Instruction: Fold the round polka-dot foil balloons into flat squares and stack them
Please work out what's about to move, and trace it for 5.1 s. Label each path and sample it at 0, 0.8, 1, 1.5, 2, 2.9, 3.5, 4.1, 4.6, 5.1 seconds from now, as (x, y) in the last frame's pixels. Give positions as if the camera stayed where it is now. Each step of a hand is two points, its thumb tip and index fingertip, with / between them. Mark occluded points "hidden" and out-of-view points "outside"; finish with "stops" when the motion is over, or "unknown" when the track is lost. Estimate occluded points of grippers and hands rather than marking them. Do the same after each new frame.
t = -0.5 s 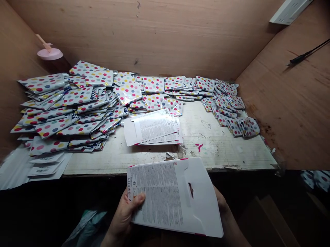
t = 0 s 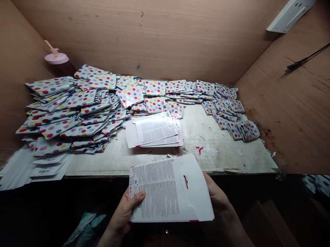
stack of white printed cardboard sleeves with hang slots: (170, 190) (156, 184) (155, 186) (155, 205) (152, 200) (152, 188) (154, 191) (159, 197) (157, 196) (159, 202)
left hand: (146, 191)/(145, 181) (140, 190)/(134, 181) (139, 194)/(132, 184) (135, 209)/(129, 196) (132, 208)/(125, 201) (142, 198)/(133, 188) (138, 199)/(131, 188) (140, 200)/(133, 188) (134, 199)/(130, 186) (135, 200)/(132, 187)
right hand: (188, 185)/(182, 174) (189, 173)/(185, 173) (188, 173)/(182, 171) (186, 193)/(181, 197) (183, 193)/(180, 182) (185, 175)/(185, 179) (185, 176)/(183, 175) (195, 183)/(185, 182) (186, 180)/(178, 177) (210, 150)/(207, 149)

